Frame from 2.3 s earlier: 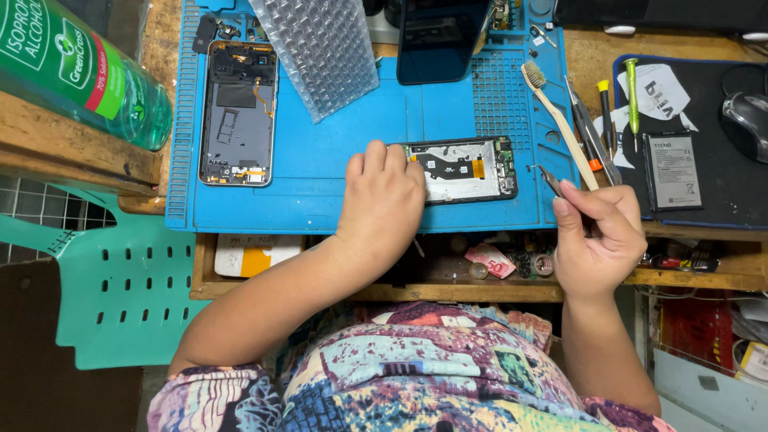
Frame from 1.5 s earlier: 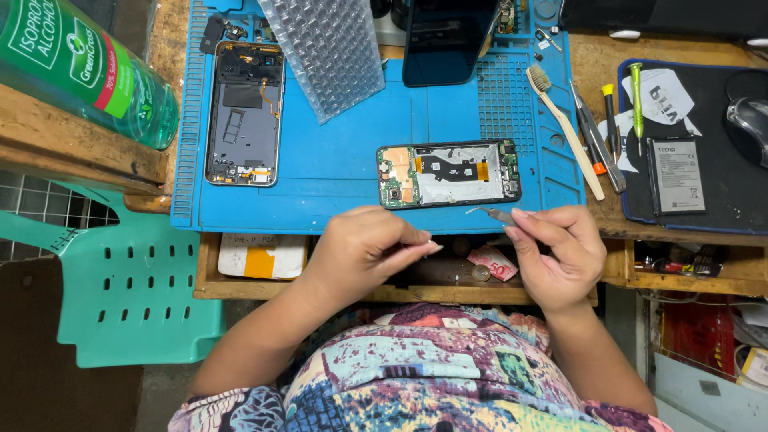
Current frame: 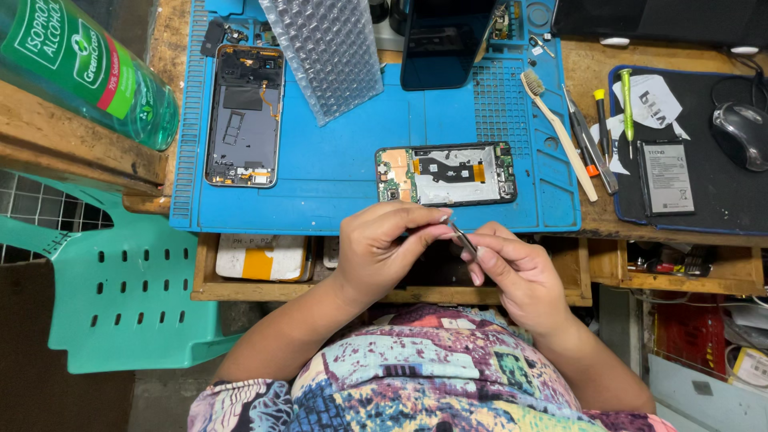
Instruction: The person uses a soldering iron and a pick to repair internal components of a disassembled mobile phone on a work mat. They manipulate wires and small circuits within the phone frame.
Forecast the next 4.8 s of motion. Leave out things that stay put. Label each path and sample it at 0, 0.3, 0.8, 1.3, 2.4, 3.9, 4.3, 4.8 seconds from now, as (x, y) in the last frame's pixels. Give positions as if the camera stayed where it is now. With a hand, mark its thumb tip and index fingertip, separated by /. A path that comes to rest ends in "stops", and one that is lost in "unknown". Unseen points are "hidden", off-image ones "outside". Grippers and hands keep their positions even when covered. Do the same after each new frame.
curved metal tweezers: (466, 241) (463, 241) (613, 202) (682, 190) (527, 145) hidden hidden hidden
left hand: (441, 229)/(440, 216) (437, 230)/(438, 217) (410, 224)/(409, 226) (375, 206)/(375, 196) (416, 217)/(391, 108) (417, 225)/(387, 116) (419, 225)/(393, 122) (418, 226)/(393, 121)
right hand: (484, 256)/(463, 241) (475, 257)/(459, 234) (620, 211)/(612, 200) (703, 198)/(688, 188) (545, 162)/(543, 152) (487, 158)/(490, 156) (472, 167)/(479, 157) (474, 162)/(480, 155)

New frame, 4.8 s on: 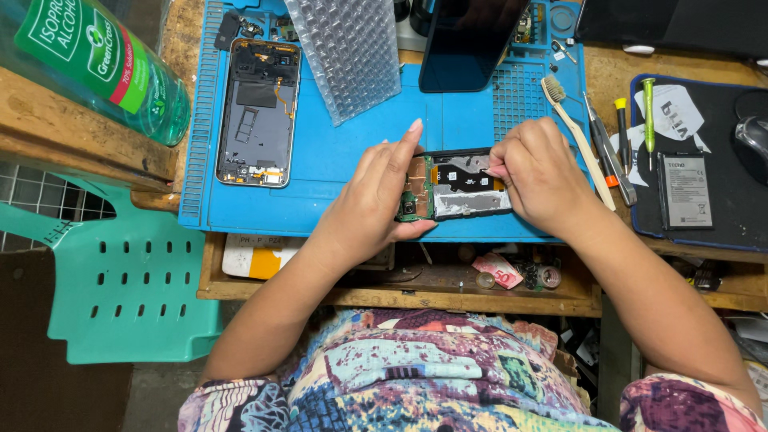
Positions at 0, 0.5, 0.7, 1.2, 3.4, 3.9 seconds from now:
left hand: (433, 230)/(415, 124) (433, 227)/(414, 122) (433, 226)/(414, 123) (430, 230)/(415, 117) (428, 225)/(421, 118) (436, 227)/(435, 149)
right hand: (492, 166)/(500, 159) (526, 158)/(541, 160) (580, 133)/(593, 134) (551, 151)/(569, 151) outside (554, 224)/(557, 165)

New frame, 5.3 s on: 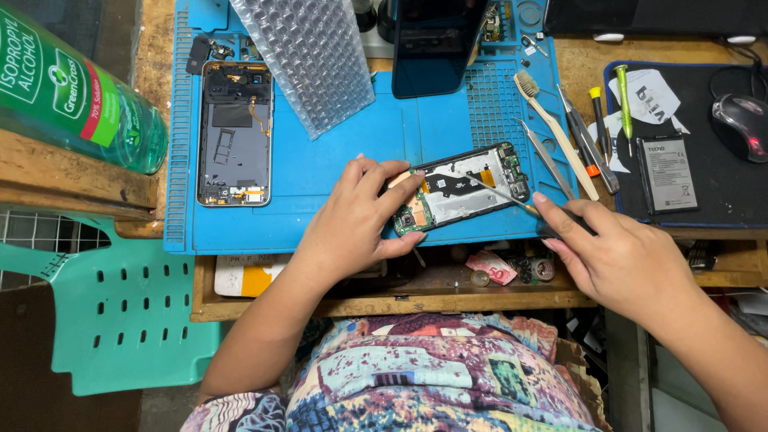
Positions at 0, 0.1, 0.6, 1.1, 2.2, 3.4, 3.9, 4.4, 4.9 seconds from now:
black cordless soldering iron: (562, 223) (562, 224) (562, 225) (558, 218) (558, 218) (566, 216) (558, 234) (542, 278) (553, 298)
left hand: (417, 236)/(418, 175) (417, 236)/(417, 175) (419, 237)/(418, 176) (419, 237)/(419, 175) (418, 238)/(418, 164) (413, 237)/(414, 164) (422, 249)/(413, 163) (420, 259)/(426, 242) (410, 304)/(419, 286)
right hand: (552, 247)/(537, 199) (553, 247)/(537, 199) (551, 247)/(538, 200) (549, 241)/(532, 196) (551, 239)/(533, 194) (556, 235)/(538, 192) (543, 248)/(536, 197) (542, 295)/(513, 257) (551, 330)/(520, 290)

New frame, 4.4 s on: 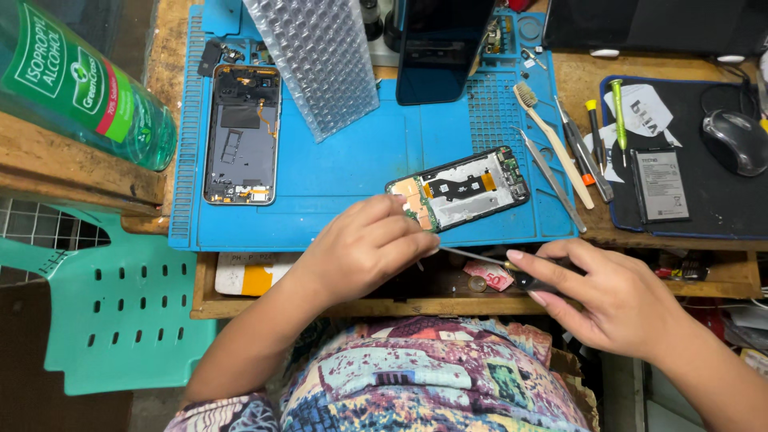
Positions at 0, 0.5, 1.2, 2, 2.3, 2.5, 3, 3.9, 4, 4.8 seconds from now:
black cordless soldering iron: (540, 278) (551, 298) (558, 292) (581, 276) (576, 274) (560, 285) (541, 302) (542, 319) (542, 314) (538, 314)
left hand: (423, 256)/(430, 239) (414, 298)/(423, 280) (402, 285)/(412, 265) (403, 259)/(405, 240) (405, 248)/(392, 251) (400, 239)/(378, 243) (424, 251)/(434, 225) (418, 272)/(421, 258) (424, 259)/(425, 250) (425, 257)/(433, 255)
right hand: (540, 296)/(513, 258) (548, 330)/(519, 290) (549, 318)/(524, 282) (569, 297)/(543, 263) (567, 296)/(568, 237) (563, 282)/(541, 246) (540, 319)/(518, 269) (544, 338)/(515, 286) (541, 334)/(511, 281) (546, 331)/(513, 285)

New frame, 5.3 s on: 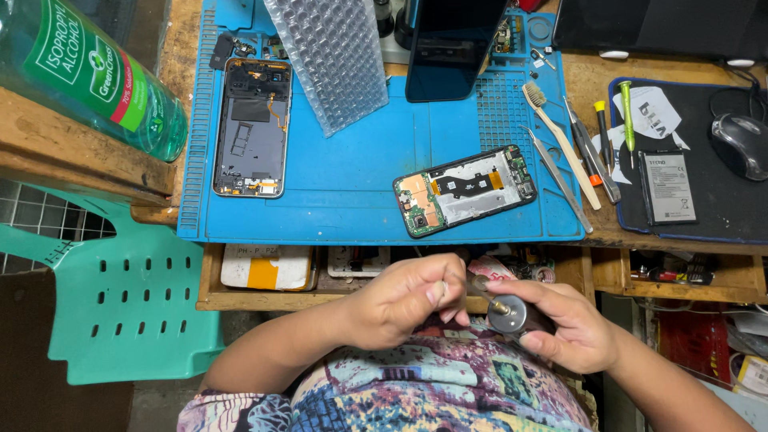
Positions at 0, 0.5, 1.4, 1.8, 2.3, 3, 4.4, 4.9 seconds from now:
black cordless soldering iron: (518, 316) (557, 266) (569, 245) (543, 243) (539, 240) stops
left hand: (442, 287)/(443, 304) (390, 197)/(378, 207) (404, 197)/(391, 195) (399, 193)/(392, 188) (402, 196)/(397, 193) (445, 248)/(403, 152) (446, 248)/(409, 157) (445, 248)/(410, 157)
right hand: (529, 341)/(496, 285) (611, 239)/(537, 209) (544, 261)/(547, 202) (529, 260)/(522, 204) (529, 259)/(514, 204) (519, 266)/(505, 211) (525, 256)/(510, 205) (525, 260)/(507, 210)

